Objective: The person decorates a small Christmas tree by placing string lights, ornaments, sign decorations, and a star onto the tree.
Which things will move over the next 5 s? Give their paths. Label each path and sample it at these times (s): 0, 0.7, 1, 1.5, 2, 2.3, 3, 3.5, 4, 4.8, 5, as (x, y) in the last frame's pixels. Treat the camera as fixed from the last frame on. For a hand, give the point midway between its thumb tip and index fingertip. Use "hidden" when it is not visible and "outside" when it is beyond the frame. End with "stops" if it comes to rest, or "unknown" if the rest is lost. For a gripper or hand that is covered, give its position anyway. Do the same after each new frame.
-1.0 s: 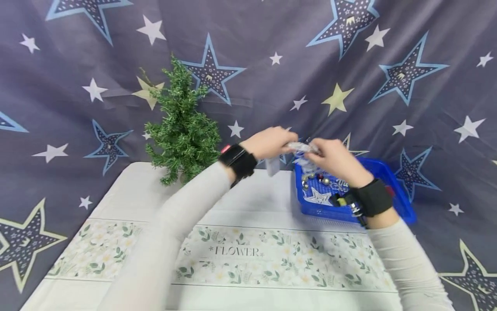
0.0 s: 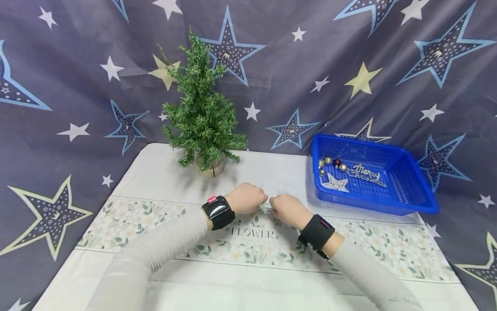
clear star string lights: (267, 206) (270, 208) (263, 210) (256, 206) (250, 203) (249, 204) (257, 211) (259, 207) (261, 207) (274, 213) (276, 213)
left hand: (252, 202) (255, 214) (249, 205) (231, 203) (233, 209) (233, 210) (239, 213) (236, 214) (230, 213) (265, 204) (261, 209)
right hand: (265, 208) (264, 217) (262, 213) (258, 207) (248, 207) (248, 206) (250, 204) (251, 193) (261, 189) (276, 204) (279, 206)

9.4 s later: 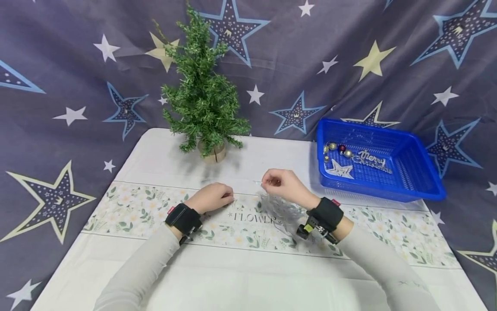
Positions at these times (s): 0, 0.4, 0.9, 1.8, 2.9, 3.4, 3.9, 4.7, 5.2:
clear star string lights: (278, 210) (270, 210) (275, 211) (284, 217) (277, 202) (278, 206) (282, 205) (278, 192) (276, 209)
left hand: (223, 200) (218, 197) (218, 190) (277, 206) (262, 165) (240, 206) (238, 205) (224, 179) (223, 208)
right hand: (254, 187) (261, 220) (264, 245) (262, 248) (293, 245) (282, 230) (296, 211) (324, 187) (315, 230)

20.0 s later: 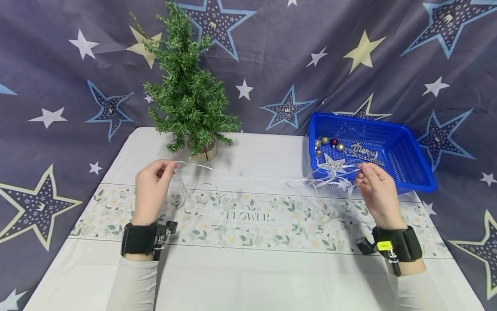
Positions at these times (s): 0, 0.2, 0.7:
clear star string lights: (299, 180) (295, 173) (315, 183)
left hand: (168, 164) (161, 163) (182, 180)
right hand: (351, 167) (362, 165) (365, 158)

